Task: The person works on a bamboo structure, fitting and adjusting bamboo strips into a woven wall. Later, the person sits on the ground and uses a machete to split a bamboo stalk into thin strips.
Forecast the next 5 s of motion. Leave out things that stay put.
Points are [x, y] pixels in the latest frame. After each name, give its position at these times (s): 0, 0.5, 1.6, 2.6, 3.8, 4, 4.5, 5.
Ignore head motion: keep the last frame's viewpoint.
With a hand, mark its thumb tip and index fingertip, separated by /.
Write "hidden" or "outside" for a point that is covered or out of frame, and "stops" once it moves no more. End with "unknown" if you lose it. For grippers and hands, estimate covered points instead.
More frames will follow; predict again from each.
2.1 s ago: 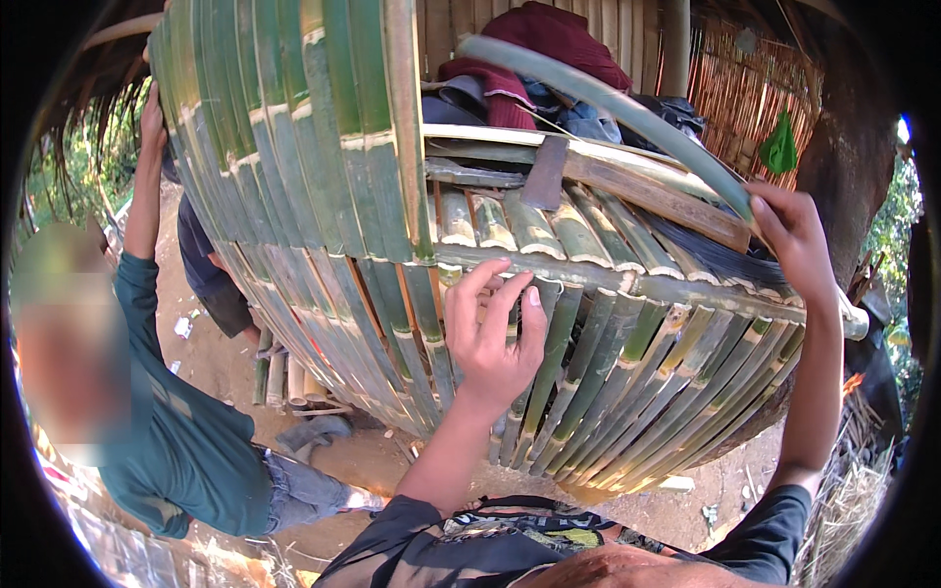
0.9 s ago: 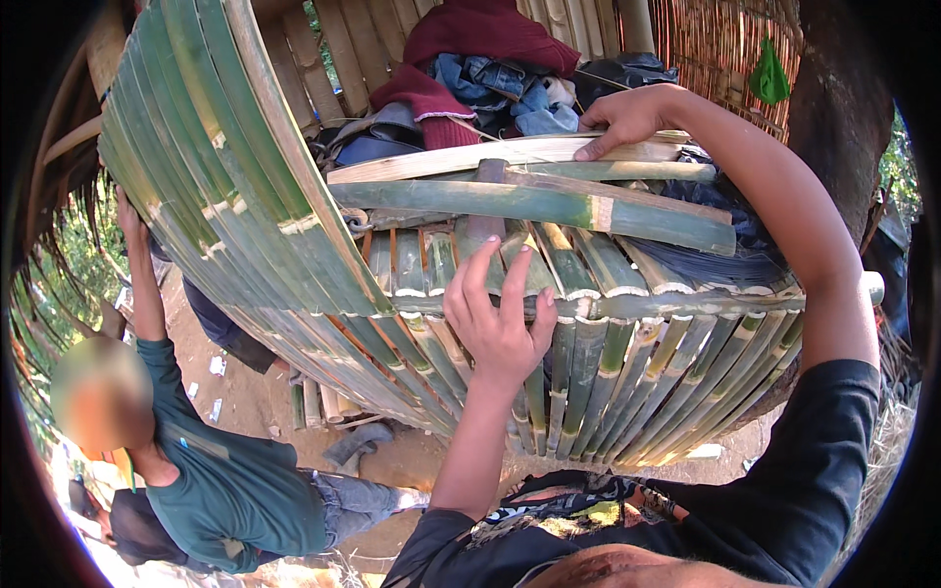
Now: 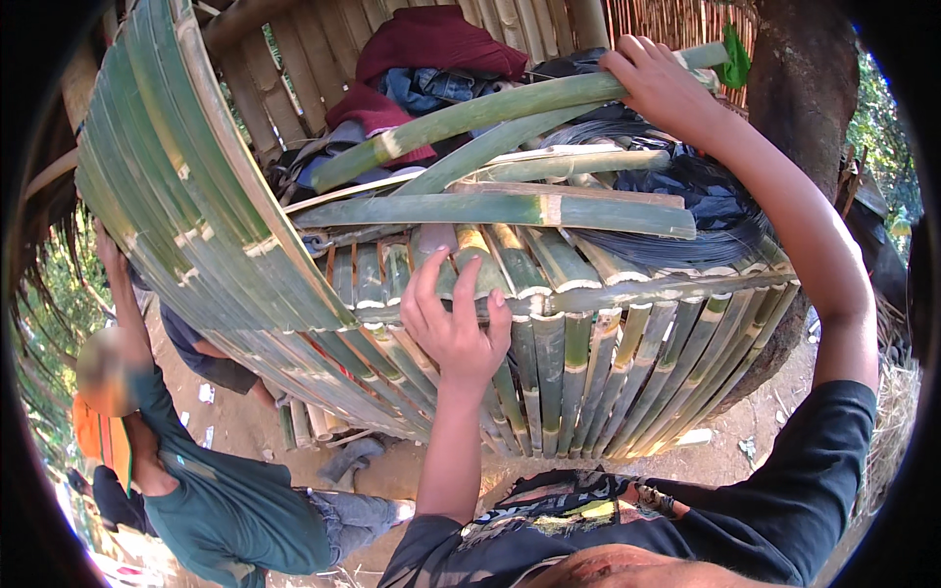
green bamboo strip with pale inner side: [518, 103] [484, 159] [308, 115] [332, 195] [291, 114] [291, 107] [296, 122] [307, 163]
left hand: [492, 289]/[475, 260] [496, 282]/[478, 255] [397, 333]/[373, 319] [385, 321]/[368, 314] [396, 278]/[336, 242] [395, 279]/[338, 242] [340, 283]/[298, 244] [312, 251]/[271, 209]
right hand: [626, 91]/[609, 64] [648, 131]/[644, 110] [327, 158]/[337, 162] [319, 182]/[333, 173] [324, 193]/[340, 182] [327, 193]/[343, 184] [325, 192]/[340, 180] [317, 195]/[330, 178]

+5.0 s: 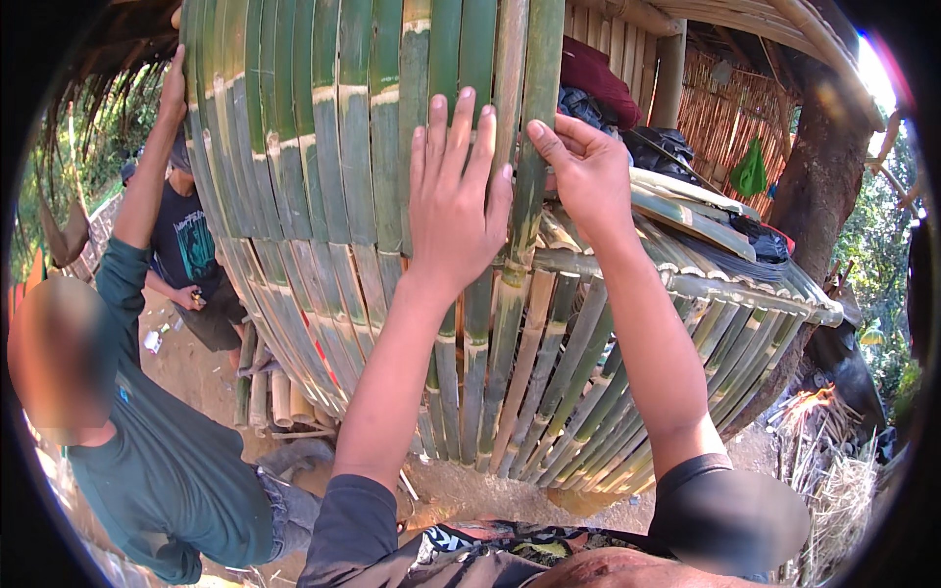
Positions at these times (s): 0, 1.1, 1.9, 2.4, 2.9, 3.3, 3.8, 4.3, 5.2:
green bamboo strip with pale inner side: [541, 96] [539, 136] [535, 163] [542, 156] [546, 117] [541, 151] [533, 177] [534, 181] [559, 242]
left hand: [502, 168]/[489, 109] [519, 275]/[493, 242] [517, 274]/[509, 246] [524, 278]/[514, 249] [545, 285]/[513, 239] [544, 317]/[525, 270] [526, 326]/[520, 291] [525, 293]/[504, 263] [532, 385]/[535, 364]
right hand: [530, 125]/[529, 122] [539, 121]/[540, 115] [545, 112]/[535, 110] [550, 124]/[553, 116] [542, 119]/[543, 122] [544, 125]/[551, 117] [541, 116]/[536, 124] [538, 116]/[536, 127] [564, 226]/[574, 189]

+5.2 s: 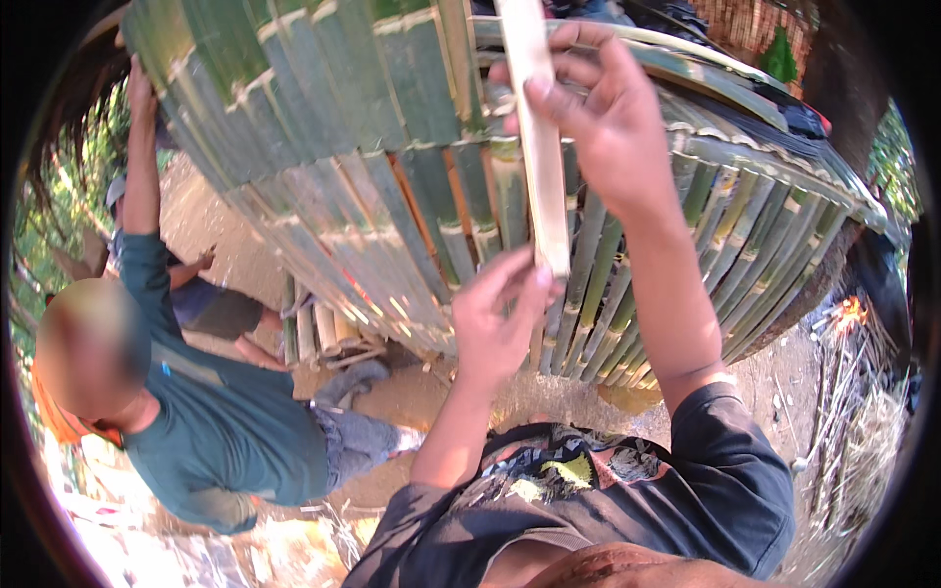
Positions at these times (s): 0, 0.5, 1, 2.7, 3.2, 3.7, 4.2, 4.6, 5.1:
green bamboo strip with pale inner side: [535, 103] [520, 330] [633, 364] [578, 535] outside outside outside outside outside
left hand: [536, 268]/[540, 245] [636, 394]/[650, 362] [609, 393]/[591, 400] [583, 532]/[577, 536] outside outside outside outside outside
right hand: [531, 81]/[540, 44] [656, 354]/[647, 342] [711, 329]/[706, 313] [724, 61]/[705, 41] [718, 141]/[727, 92] unknown

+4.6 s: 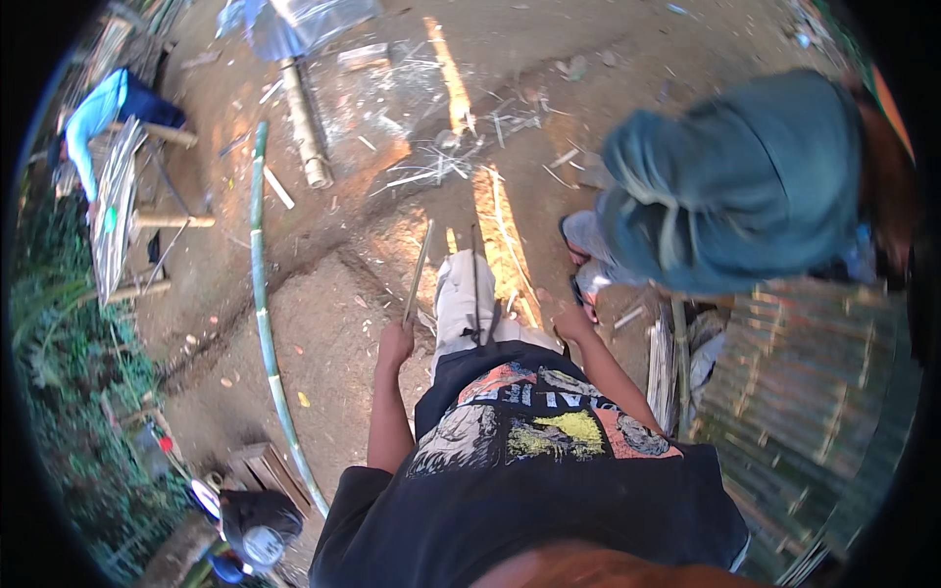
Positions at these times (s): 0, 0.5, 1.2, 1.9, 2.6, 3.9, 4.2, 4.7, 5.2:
green bamboo strip with pale inner side: [410, 301] [389, 176] [485, 58] outside [579, 38] outside outside [378, 43] [296, 28]
machete with holes in its dark blade: hidden hidden hidden hidden [778, 174] outside outside [357, 9] [335, 37]
left hand: [412, 316]/[410, 331] [393, 177]/[396, 199] [479, 55]/[471, 75] outside/[571, 5] [584, 39]/[575, 47] outside/[571, 5] outside outside/[396, 8] [279, 31]/[296, 33]
right hand: [553, 317]/[557, 312] [550, 155]/[554, 160] [627, 112]/[624, 117] [676, 130]/[671, 135] [777, 182]/[780, 183] outside outside [363, 19]/[368, 17] [346, 39]/[352, 39]

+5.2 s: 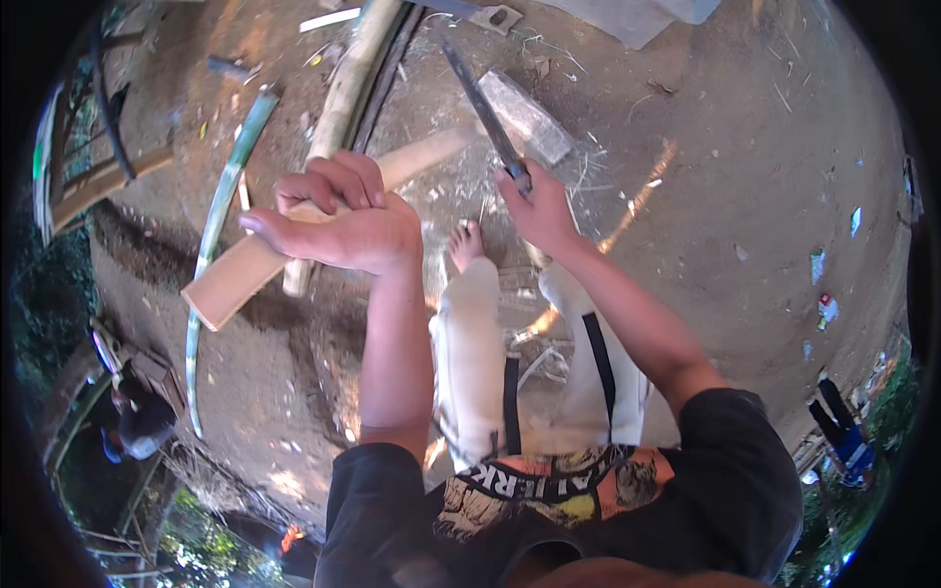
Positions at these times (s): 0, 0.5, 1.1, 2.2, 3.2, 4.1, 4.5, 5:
green bamboo strip with pale inner side: [331, 201] [463, 146] [455, 137] [460, 141] [477, 137] [471, 140] [484, 140] [487, 143]
machete with holes in its dark blade: [491, 125] [500, 139] [501, 124] [531, 126] [530, 128] [529, 120] [532, 131] [528, 131]
left hand: [238, 223]/[324, 212] [431, 166]/[430, 154] [420, 195]/[439, 150] [434, 191]/[446, 156] [459, 205]/[468, 145] [456, 204]/[444, 147] [464, 203]/[456, 148] [461, 205]/[461, 151]
right hand: [497, 182]/[510, 183] [533, 182]/[534, 157] [539, 173]/[533, 147] [549, 162]/[548, 147] [551, 163]/[549, 153] stops

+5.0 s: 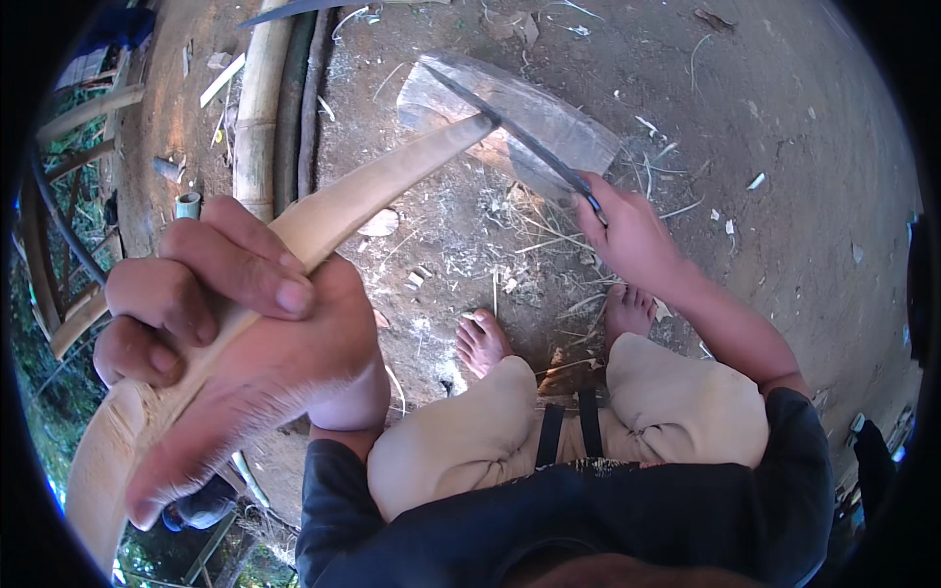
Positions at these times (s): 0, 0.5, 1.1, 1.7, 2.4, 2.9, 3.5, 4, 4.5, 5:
green bamboo strip with pale inner side: [294, 243] [298, 242] [295, 257] [339, 339] [424, 302] [360, 334] [334, 317] [330, 309] [286, 270] [280, 243]
machete with holes in its dark blade: [522, 140] [528, 143] [541, 129] [547, 149] [428, 356] [458, 208] [496, 170] [426, 265] [477, 189] [463, 189]
left hand: [168, 544]/[163, 340] [170, 534]/[160, 335] [180, 531]/[169, 341] [294, 582]/[213, 463] [348, 586]/[329, 573] [251, 536]/[240, 518] [212, 496]/[201, 488] [195, 473]/[189, 469] [138, 389]/[156, 389] [142, 412]/[163, 352]
right hand: [581, 207]/[575, 178] [589, 214]/[583, 185] [598, 208]/[598, 188] [598, 210]/[599, 193] [566, 363]/[531, 315] [566, 299]/[528, 243] [572, 262]/[543, 207] [575, 281]/[529, 231] [571, 259]/[545, 207] [559, 262]/[535, 210]

